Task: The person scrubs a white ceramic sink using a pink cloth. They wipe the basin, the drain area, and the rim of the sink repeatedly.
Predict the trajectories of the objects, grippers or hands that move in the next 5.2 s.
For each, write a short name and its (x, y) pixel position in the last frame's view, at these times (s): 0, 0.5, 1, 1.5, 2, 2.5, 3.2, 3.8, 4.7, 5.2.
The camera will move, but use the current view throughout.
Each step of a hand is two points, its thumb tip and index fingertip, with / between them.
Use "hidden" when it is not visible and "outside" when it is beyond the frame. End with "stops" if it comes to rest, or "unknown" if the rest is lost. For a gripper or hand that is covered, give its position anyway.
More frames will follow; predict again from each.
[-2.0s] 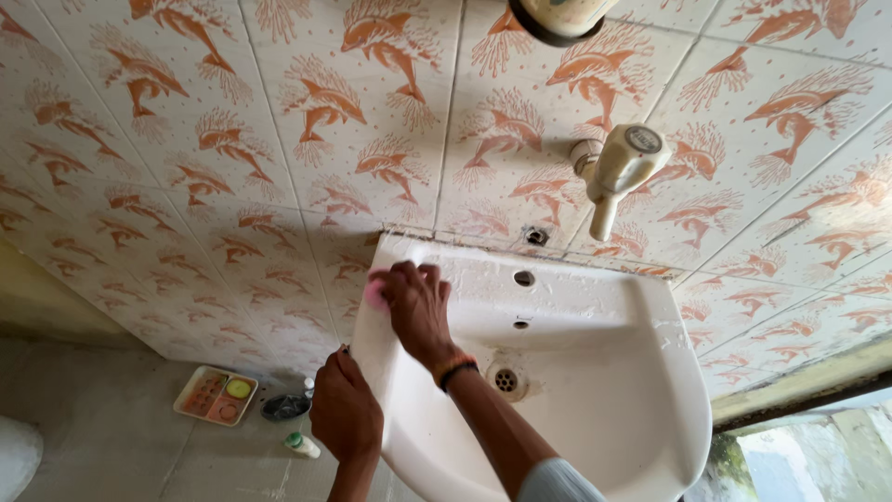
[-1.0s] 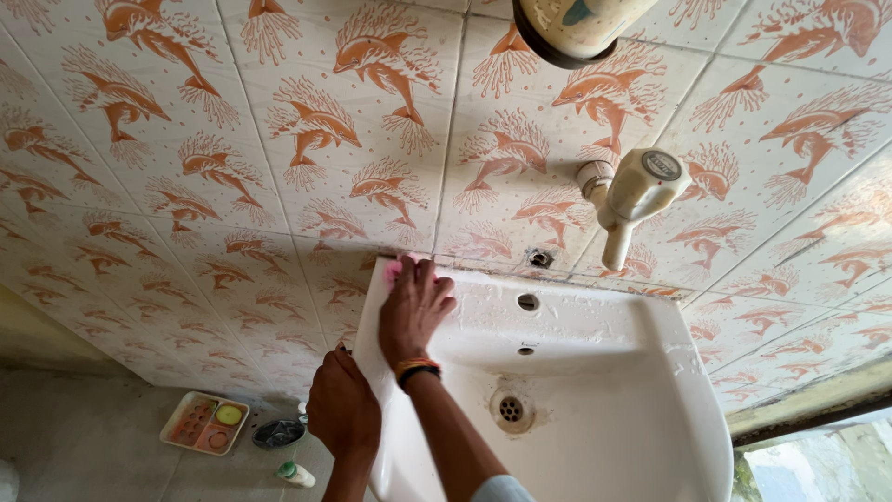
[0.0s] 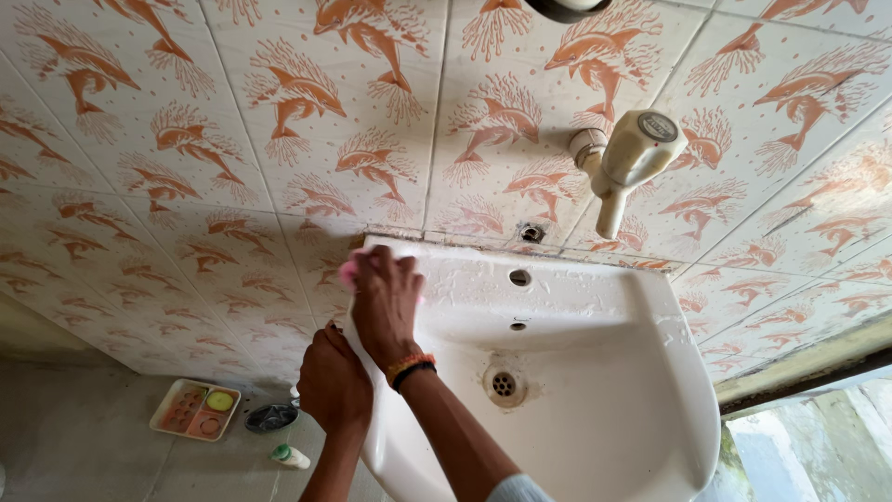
pink cloth: (350, 273) (344, 290) (348, 308) (347, 301) (417, 278) (414, 286) (411, 274) (420, 299) (434, 294) (440, 293)
right hand: (364, 276)/(354, 265) (358, 294)/(348, 281) (361, 322)/(346, 300) (356, 312)/(345, 300) (420, 281)/(413, 270) (417, 285)/(411, 274) (410, 287)/(414, 271) (425, 312)/(419, 288) (436, 306)/(438, 287) (438, 303)/(440, 285)

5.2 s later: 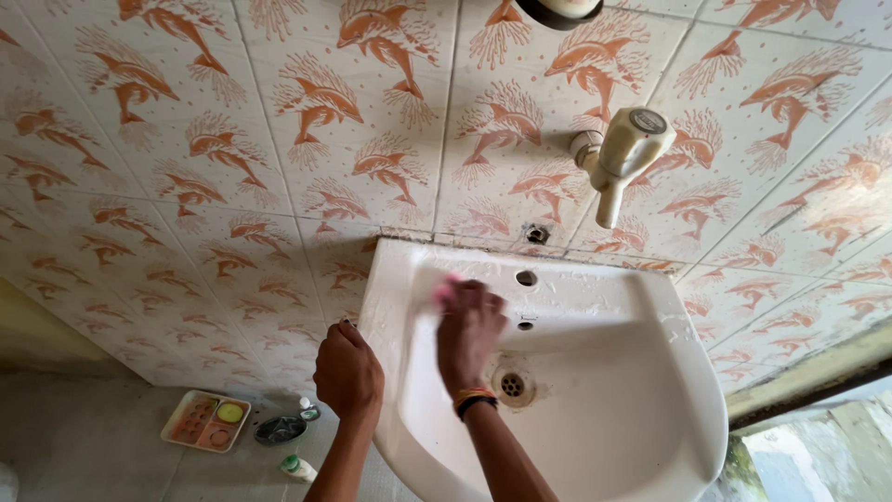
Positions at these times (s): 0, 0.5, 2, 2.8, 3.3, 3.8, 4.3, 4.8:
pink cloth: (446, 291) (460, 297) (561, 317) (440, 307) (443, 304) (440, 293) (385, 310) (395, 335)
left hand: (346, 321)/(354, 342) (347, 319)/(350, 335) (409, 333)/(354, 302) (411, 334)/(359, 304) (406, 333)/(353, 303) (397, 320)/(354, 305) (378, 316)/(359, 297) (368, 319)/(354, 300)
right hand: (444, 301)/(446, 284) (461, 303)/(461, 287) (563, 325)/(566, 307) (450, 311)/(445, 295) (455, 310)/(450, 290) (443, 304)/(441, 281) (393, 323)/(385, 303) (399, 337)/(397, 322)

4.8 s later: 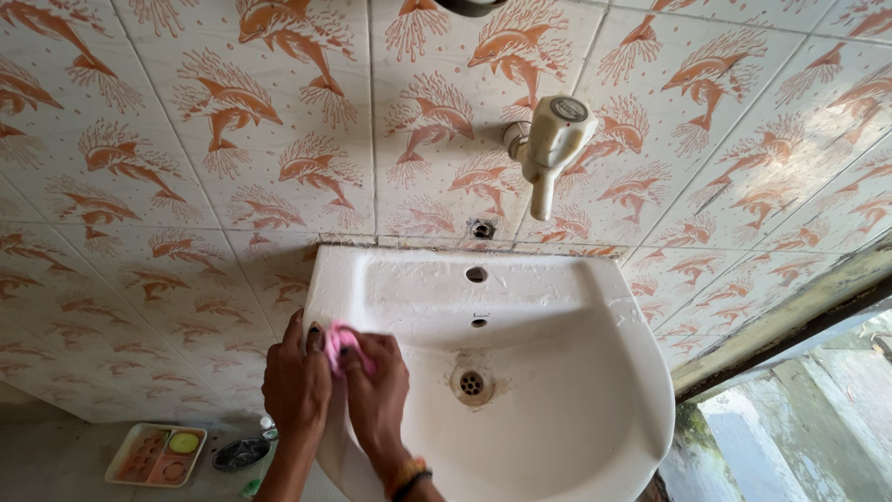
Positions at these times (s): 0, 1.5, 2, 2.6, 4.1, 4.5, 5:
pink cloth: (343, 346) (356, 348) (349, 332) (356, 303) (456, 319) stops
right hand: (347, 347)/(344, 332) (355, 349)/(361, 331) (349, 336)/(344, 322) (359, 308)/(359, 291) (444, 317)/(462, 313) (436, 318)/(457, 308) (444, 321)/(462, 303)

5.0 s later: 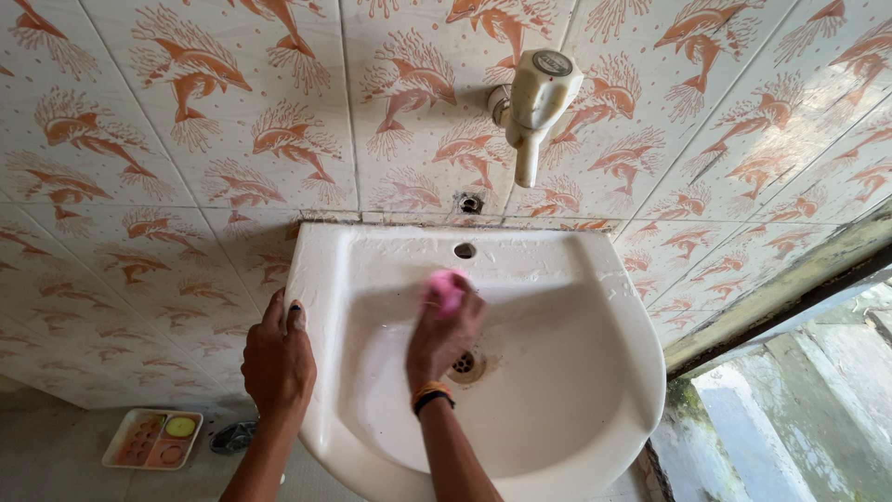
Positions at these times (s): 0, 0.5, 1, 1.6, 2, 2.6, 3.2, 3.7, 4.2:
pink cloth: (445, 290) (442, 291) (451, 290) (436, 289) (360, 337) (360, 314) (356, 305) (370, 330) (363, 329)
right hand: (435, 294)/(453, 275) (430, 292)/(448, 276) (438, 293)/(461, 276) (419, 291)/(437, 273) (363, 321)/(347, 310) (364, 312)/(361, 292) (364, 303)/(360, 285) (374, 323)/(371, 311) (365, 320)/(368, 304)

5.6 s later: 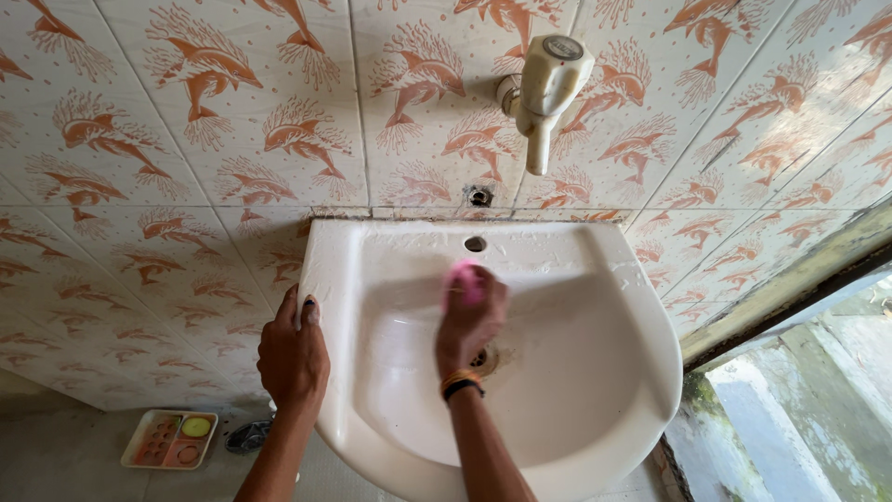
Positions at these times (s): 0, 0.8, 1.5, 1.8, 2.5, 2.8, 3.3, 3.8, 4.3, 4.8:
pink cloth: (466, 283) (415, 289) (430, 285) (418, 282) (370, 310) (376, 323) (366, 335) (376, 331) (371, 341) (368, 375)
right hand: (460, 273)/(471, 267) (413, 301)/(419, 274) (431, 289)/(430, 277) (417, 295)/(422, 265) (383, 303)/(380, 288) (380, 312)/(374, 311) (375, 329)/(365, 316) (382, 326)/(390, 315) (378, 326)/(383, 322) (368, 381)/(370, 357)

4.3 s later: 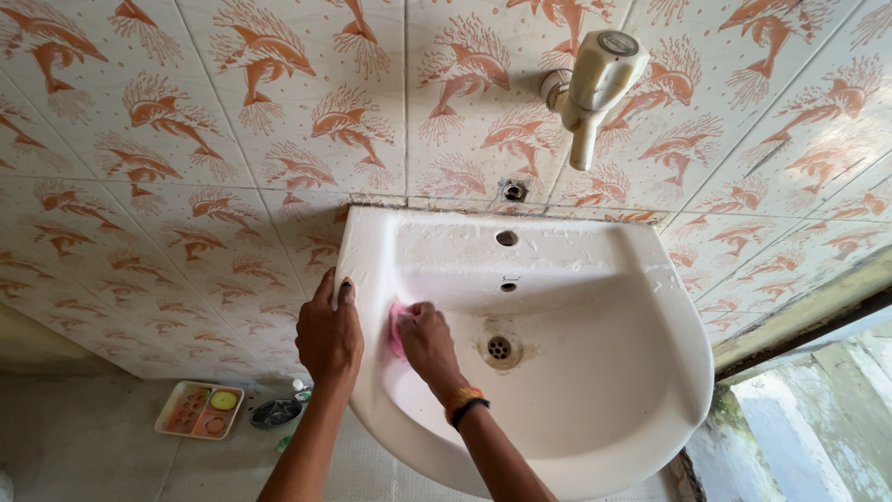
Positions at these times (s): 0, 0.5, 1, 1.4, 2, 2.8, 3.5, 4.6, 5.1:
pink cloth: (399, 328) (396, 360) (395, 322) (397, 351) (368, 258) (388, 312) (474, 292) (496, 269) (556, 305)
left hand: (349, 282)/(336, 268) (349, 283)/(338, 268) (348, 285)/(338, 269) (347, 284)/(338, 271) (335, 283)/(336, 281) (352, 277)/(322, 266) (408, 289)/(423, 261) (415, 288)/(421, 254) (417, 291)/(420, 256)
right hand: (407, 313)/(412, 310) (396, 365)/(398, 343) (391, 313)/(391, 301) (393, 326)/(389, 323) (370, 274)/(362, 258) (388, 323)/(383, 306) (476, 301)/(484, 287) (497, 286)/(504, 264) (554, 304)/(560, 297)

